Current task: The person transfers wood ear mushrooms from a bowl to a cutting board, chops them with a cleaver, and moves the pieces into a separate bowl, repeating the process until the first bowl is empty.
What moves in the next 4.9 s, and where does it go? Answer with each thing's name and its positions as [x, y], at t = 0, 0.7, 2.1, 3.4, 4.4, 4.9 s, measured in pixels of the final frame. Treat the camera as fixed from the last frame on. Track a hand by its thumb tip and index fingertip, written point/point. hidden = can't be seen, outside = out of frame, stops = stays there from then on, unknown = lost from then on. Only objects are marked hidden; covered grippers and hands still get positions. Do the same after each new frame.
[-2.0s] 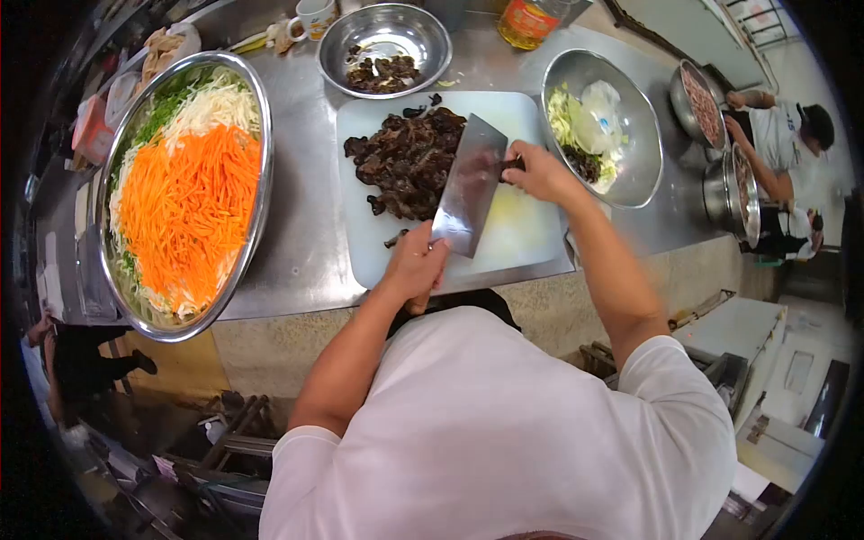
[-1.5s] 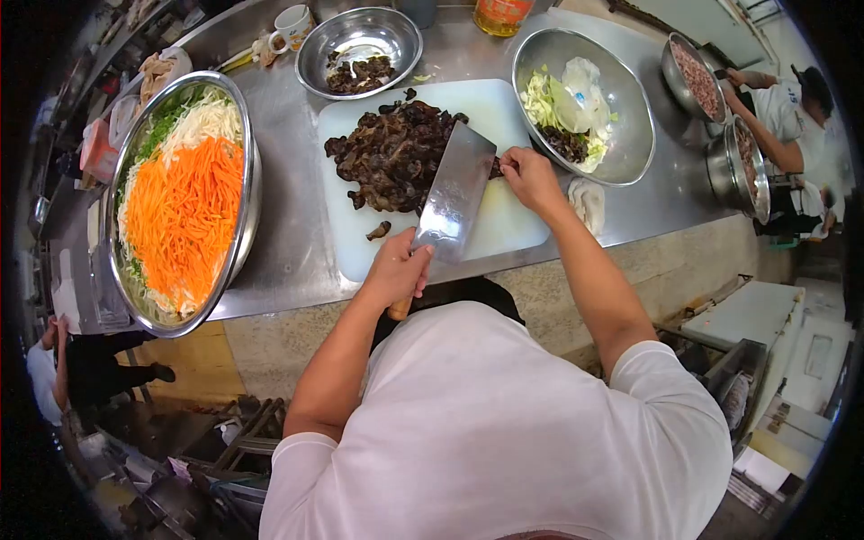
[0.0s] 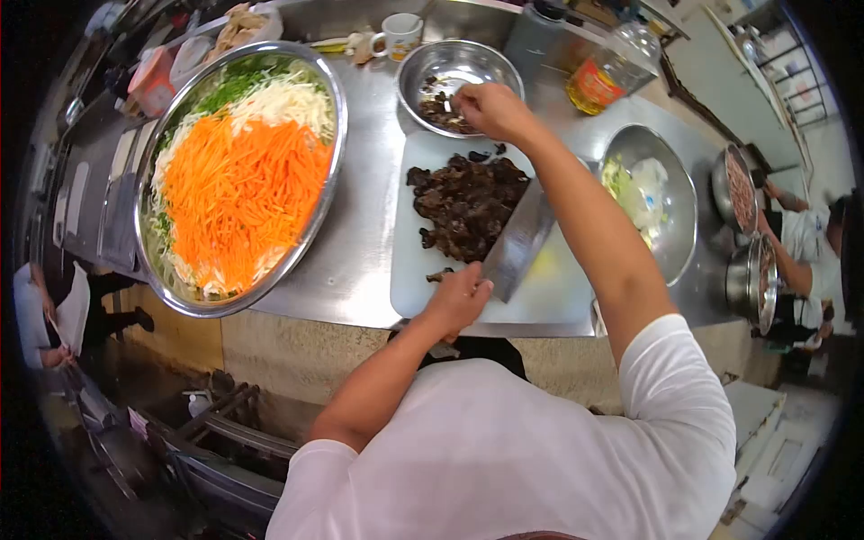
steel cleaver with wooden handle: [520, 243] [516, 235] [533, 260] [521, 234] [518, 246] [523, 236]
dark wood ear mushroom piece: hidden [466, 91] [563, 250] hidden hidden hidden
small bunch of wood ear mushrooms: hidden hidden hidden [482, 87] [462, 120] [490, 98]
left hand: [487, 279]/[473, 281] [486, 276]/[476, 278] [504, 296]/[501, 294] [492, 280]/[479, 282] stops
right hand: [461, 107]/[460, 99] [464, 90]/[462, 88] [561, 249]/[564, 242] [474, 96]/[474, 92] [467, 122]/[465, 119] [488, 96]/[488, 98]

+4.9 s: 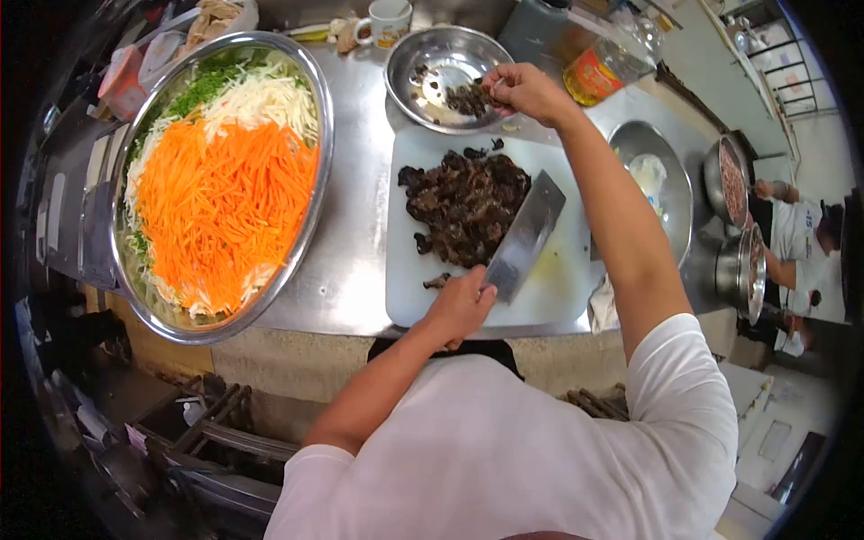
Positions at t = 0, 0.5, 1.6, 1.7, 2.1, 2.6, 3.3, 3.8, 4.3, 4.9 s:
small steel mushroom bowl: [450, 80] [450, 80] [450, 80] [450, 80] [450, 80] [450, 80] [450, 80] [450, 80] [461, 75] [655, 177]
small bunch of wood ear mushrooms: [489, 92] [463, 96] [467, 95] [478, 77] [459, 101] [476, 77] [471, 111] [472, 80] hidden hidden
right hand: [487, 90]/[487, 91] [468, 97]/[463, 94] [468, 95]/[471, 92] [473, 84]/[471, 83] [462, 99]/[455, 95] [476, 73]/[475, 68] [481, 113]/[478, 108] [470, 80]/[471, 76] [522, 89]/[523, 88] [699, 213]/[699, 215]

